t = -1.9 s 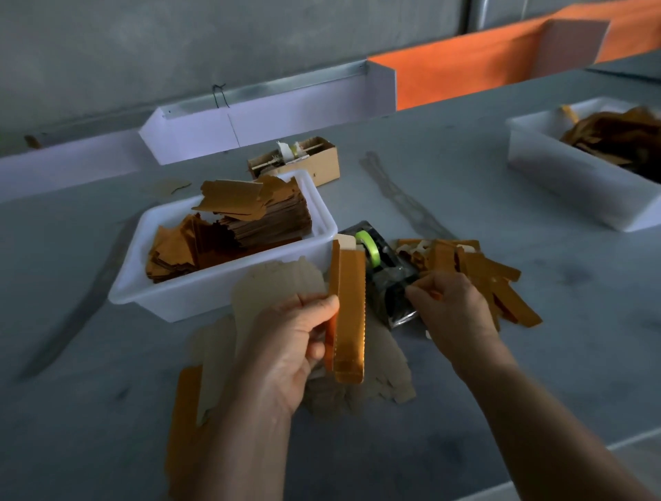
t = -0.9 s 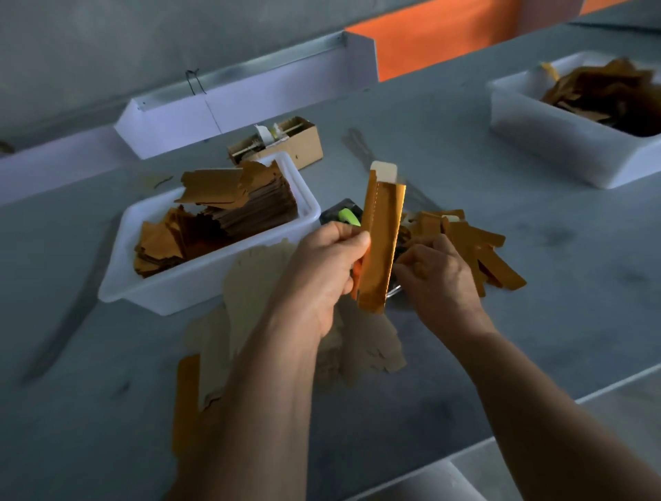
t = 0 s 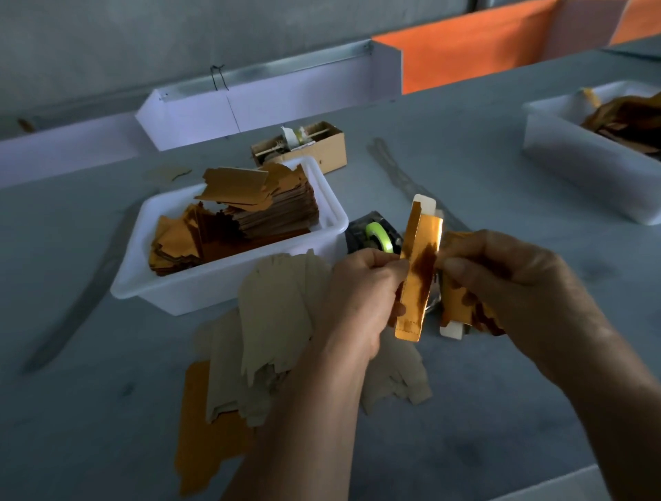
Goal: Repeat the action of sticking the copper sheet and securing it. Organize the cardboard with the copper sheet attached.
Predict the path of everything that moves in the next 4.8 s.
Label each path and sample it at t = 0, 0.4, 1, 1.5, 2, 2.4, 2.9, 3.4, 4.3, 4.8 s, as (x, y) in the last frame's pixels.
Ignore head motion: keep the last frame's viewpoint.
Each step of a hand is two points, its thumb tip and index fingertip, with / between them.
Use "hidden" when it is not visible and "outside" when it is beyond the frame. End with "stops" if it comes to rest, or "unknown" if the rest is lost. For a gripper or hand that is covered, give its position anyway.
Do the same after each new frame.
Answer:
copper foil cardboard sleeve: (418, 271) (409, 279) (403, 279) (401, 268) (486, 260) (495, 268) (519, 290) stops
copper foil cardboard sleeve: hidden hidden hidden hidden (283, 317) (276, 332) (323, 309) (337, 306) (360, 316) (378, 286)
left hand: (411, 258)/(413, 265) (407, 265)/(409, 268) (393, 268)/(403, 273) (394, 252)/(377, 225) (271, 267)/(246, 261) (276, 296)/(247, 290) (303, 258)/(306, 264) (350, 286)/(336, 272) (366, 294)/(364, 284) (359, 289)/(358, 271)
right hand: (441, 262)/(433, 265) (409, 272)/(399, 222) (394, 271)/(404, 212) (391, 263)/(408, 229) (480, 258)/(485, 250) (484, 272)/(483, 261) (351, 302)/(354, 289) (357, 299)/(367, 293) (361, 289)/(355, 288) (371, 276)/(360, 275)

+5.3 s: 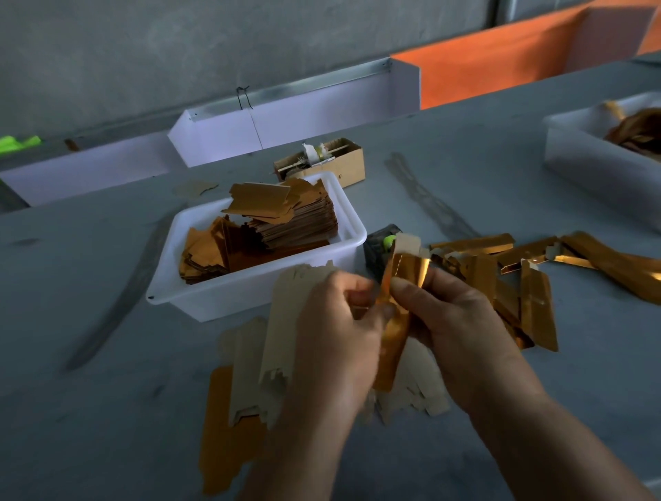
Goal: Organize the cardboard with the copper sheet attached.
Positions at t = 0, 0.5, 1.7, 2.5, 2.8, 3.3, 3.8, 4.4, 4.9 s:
copper foil cardboard sleeve: (400, 310) (408, 312) (390, 310) (429, 291) (432, 298) (435, 292) (425, 305) (422, 307) (420, 301)
left hand: (397, 295)/(387, 286) (403, 298)/(401, 298) (384, 295)/(381, 302) (423, 282)/(418, 287) (425, 287)/(421, 291) (430, 285)/(425, 286) (426, 297)/(428, 295) (419, 291)/(425, 298) (407, 284)/(417, 290)
right hand: (394, 283)/(383, 288) (403, 263)/(396, 289) (422, 279)/(419, 284) (438, 301)/(438, 310) (440, 301)/(439, 307) (476, 288)/(468, 289) (425, 294)/(424, 249) (416, 295)/(430, 274) (405, 298)/(452, 272)

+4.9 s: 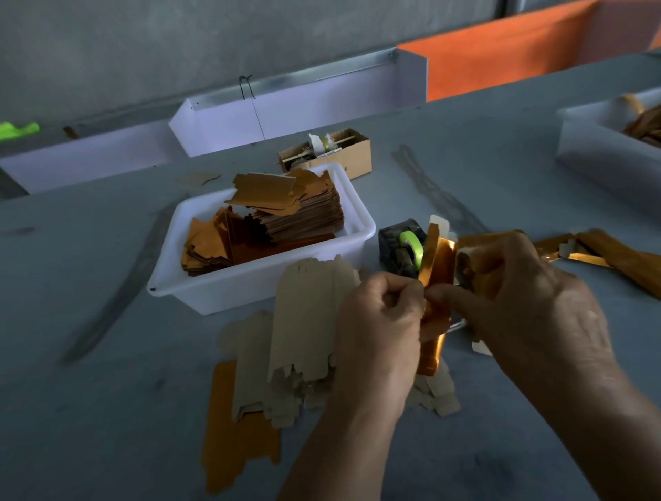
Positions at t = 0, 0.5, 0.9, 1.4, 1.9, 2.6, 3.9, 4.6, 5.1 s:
copper foil cardboard sleeve: (436, 297) (485, 278) (508, 288) (522, 302) stops
copper foil cardboard sleeve: hidden hidden (301, 320) (353, 304) (375, 303) (372, 298) (419, 280) (422, 302) (403, 299)
left hand: (421, 279)/(431, 286) (341, 254)/(342, 246) (309, 318)/(285, 309) (355, 299)/(354, 292) (377, 292)/(367, 275) (387, 289)/(394, 289) (424, 358)/(408, 325) (415, 296)/(419, 289) (400, 298)/(394, 291)
right hand: (420, 294)/(469, 268) (490, 254)/(480, 236) (517, 283)/(514, 261) (396, 302)/(384, 280) (394, 314)/(399, 318) (395, 311)/(378, 284) (403, 295)/(396, 307) (413, 265)/(402, 278) (453, 276)/(447, 282)

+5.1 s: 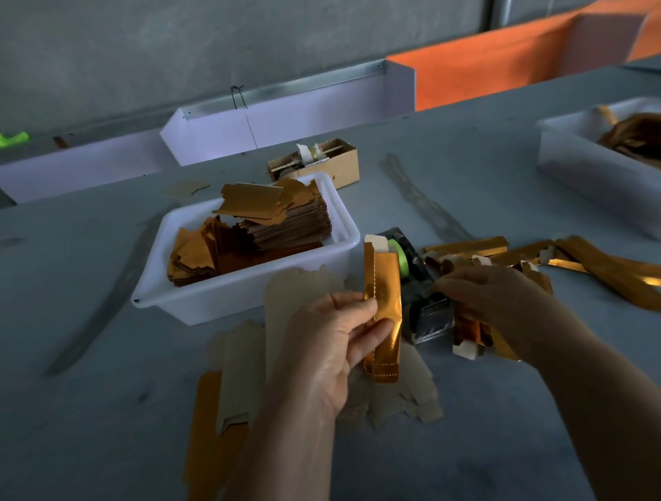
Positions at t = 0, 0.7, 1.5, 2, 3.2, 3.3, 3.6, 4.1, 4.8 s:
copper foil cardboard sleeve: (383, 308) (387, 313) (396, 307) (432, 307) (417, 312) (419, 313) (422, 320) (425, 320) (445, 319)
left hand: (381, 307)/(374, 300) (385, 313)/(380, 307) (391, 298)/(389, 292) (424, 297)/(420, 293) (425, 305)/(426, 300) (427, 304)/(428, 302) (428, 312)/(434, 312) (420, 304)/(427, 311) (415, 307)/(437, 317)
right hand: (434, 285)/(429, 290) (421, 285)/(422, 290) (433, 304)/(435, 312) (428, 309)/(432, 311) (438, 309)/(441, 271) (434, 309)/(441, 274) (430, 314)/(440, 284) (420, 311)/(441, 292) (437, 295)/(436, 290)

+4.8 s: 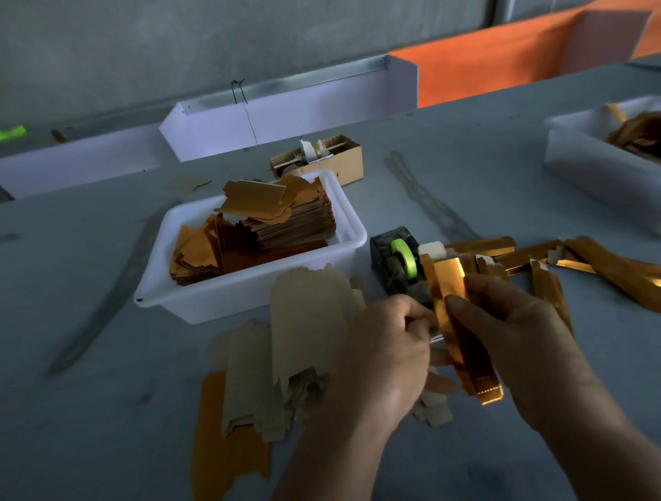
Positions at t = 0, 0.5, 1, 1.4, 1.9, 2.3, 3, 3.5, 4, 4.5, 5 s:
copper foil cardboard sleeve: (460, 322) (515, 290) (537, 318) stops
copper foil cardboard sleeve: (310, 325) (311, 326) (306, 307) (362, 304) (367, 311) (361, 307) (400, 335) (415, 289) (420, 324) (400, 322) (404, 329)
left hand: (427, 310)/(449, 320) (313, 321)/(285, 331) (276, 281)/(274, 276) (361, 297)/(354, 291) (379, 305)/(361, 291) (369, 288)/(386, 304) (392, 307)/(390, 310) (428, 381)/(403, 326) (409, 305)/(402, 289) (391, 316)/(390, 316) (394, 322)/(388, 321)
right hand: (448, 297)/(448, 292) (500, 281)/(504, 263) (416, 315)/(407, 299) (390, 324)/(377, 315) (379, 331)/(396, 322) (365, 343)/(366, 300) (402, 308)/(386, 299) (397, 301)/(391, 311) (409, 288)/(400, 297) (469, 272)/(463, 276) (428, 288)/(431, 292)

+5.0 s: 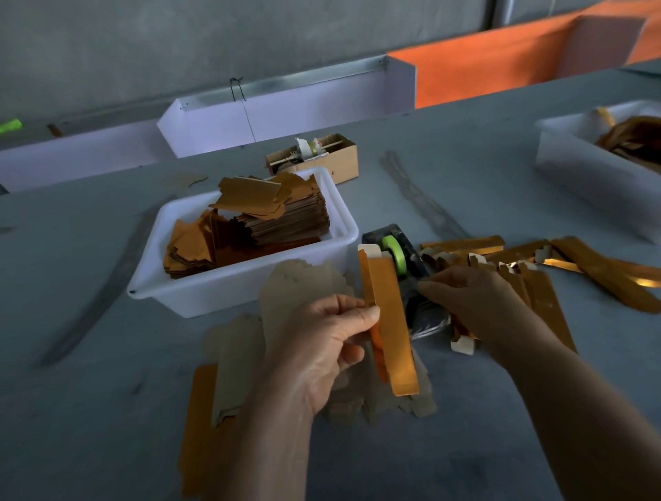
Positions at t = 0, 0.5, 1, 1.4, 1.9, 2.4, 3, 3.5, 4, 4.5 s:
copper foil cardboard sleeve: (389, 320) (391, 324) (391, 324) (393, 325) (431, 287) (429, 285) (414, 309) (417, 314) (418, 325) (411, 310)
left hand: (381, 315)/(374, 313) (385, 318)/(376, 316) (382, 318)/(378, 318) (385, 317)/(379, 317) (425, 279)/(427, 283) (424, 277)/(424, 281) (415, 300)/(416, 295) (423, 311)/(428, 306) (410, 318)/(415, 316) (396, 305)/(408, 304)
right hand: (416, 283)/(419, 287) (423, 279)/(417, 280) (432, 301)/(435, 311) (442, 299)/(440, 305) (442, 305)/(436, 300) (459, 297)/(454, 301) (427, 310)/(396, 281) (407, 304)/(414, 226) (406, 309)/(428, 249) (413, 316)/(401, 283)

